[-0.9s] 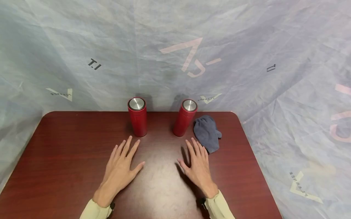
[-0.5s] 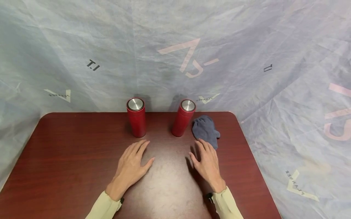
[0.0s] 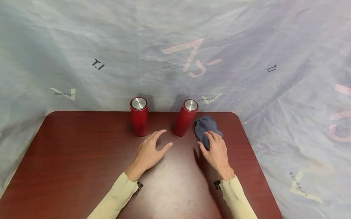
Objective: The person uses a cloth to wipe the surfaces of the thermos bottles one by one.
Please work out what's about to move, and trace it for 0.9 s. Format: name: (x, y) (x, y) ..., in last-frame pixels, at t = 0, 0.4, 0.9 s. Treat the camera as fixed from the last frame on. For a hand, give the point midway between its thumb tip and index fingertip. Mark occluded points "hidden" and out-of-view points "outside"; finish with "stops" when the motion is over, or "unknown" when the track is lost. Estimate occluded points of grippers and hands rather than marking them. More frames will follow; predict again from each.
left hand: (170, 137) (179, 124) (188, 111)
right hand: (202, 138) (204, 132) (206, 125)

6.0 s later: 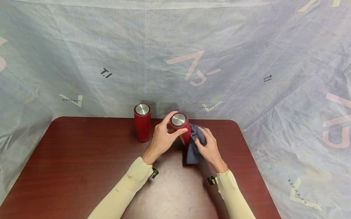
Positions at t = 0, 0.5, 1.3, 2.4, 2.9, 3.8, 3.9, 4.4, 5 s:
blue-grey cloth: (196, 143) (196, 146) (196, 146) (195, 140) (195, 139) (194, 136) (194, 137) (193, 137) (190, 137)
right hand: (196, 133) (196, 135) (196, 135) (194, 128) (196, 129) (195, 132) (195, 132) (192, 137) (188, 140)

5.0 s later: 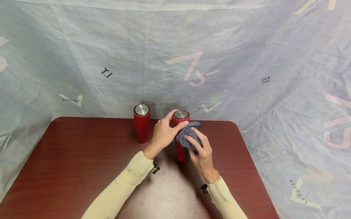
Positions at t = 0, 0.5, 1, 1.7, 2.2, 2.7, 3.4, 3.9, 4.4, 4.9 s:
blue-grey cloth: (189, 137) (186, 142) (183, 149) (182, 156) (181, 152) (181, 147) (183, 142) (185, 142) (186, 143) (194, 142)
right hand: (187, 140) (185, 146) (182, 156) (181, 163) (180, 159) (181, 152) (182, 147) (183, 148) (186, 147) (194, 142)

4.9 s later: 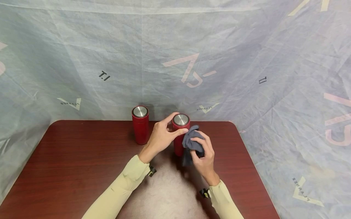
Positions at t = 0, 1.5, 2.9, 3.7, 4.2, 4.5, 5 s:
red thermos bottle with silver lid: (180, 135) (181, 137) (184, 139) (185, 139) (185, 139) (186, 139) (188, 141)
blue-grey cloth: (192, 142) (197, 138) (198, 136) (199, 142) (199, 146) (199, 148) (200, 150)
left hand: (185, 121) (185, 127) (189, 133) (191, 137) (192, 137) (193, 138) (195, 142)
right hand: (192, 143) (195, 121) (189, 121) (186, 126) (185, 127) (186, 128) (187, 134)

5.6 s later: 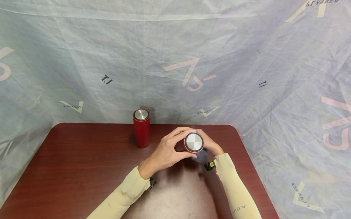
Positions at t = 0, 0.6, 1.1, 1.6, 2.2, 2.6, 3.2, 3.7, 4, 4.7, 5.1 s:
red thermos bottle with silver lid: (189, 144) (187, 144) (187, 145) (186, 144) (186, 144) (185, 146) (182, 147) stops
blue-grey cloth: (201, 154) (201, 152) (201, 146) (202, 145) (201, 145) (200, 146) (197, 147) (199, 149) (197, 150) (180, 150) (178, 150)
left hand: (196, 145) (195, 144) (193, 143) (193, 142) (192, 141) (192, 138) (189, 133) (186, 127) (185, 125) stops
right hand: (187, 138) (185, 135) (187, 130) (190, 128) (193, 130) (195, 130) (196, 132) (199, 136) (195, 144) (176, 158) (171, 157)

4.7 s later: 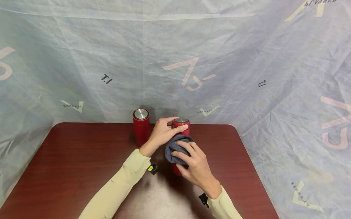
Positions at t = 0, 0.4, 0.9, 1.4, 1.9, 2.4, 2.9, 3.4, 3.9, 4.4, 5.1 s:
blue-grey cloth: (179, 150) (178, 149) (179, 150) (180, 152) (179, 157) (180, 163) (179, 164) (179, 155) (179, 151) (178, 149) (182, 154)
right hand: (175, 158) (171, 156) (169, 154) (169, 156) (168, 163) (168, 170) (167, 171) (169, 162) (169, 155) (168, 155) (178, 161)

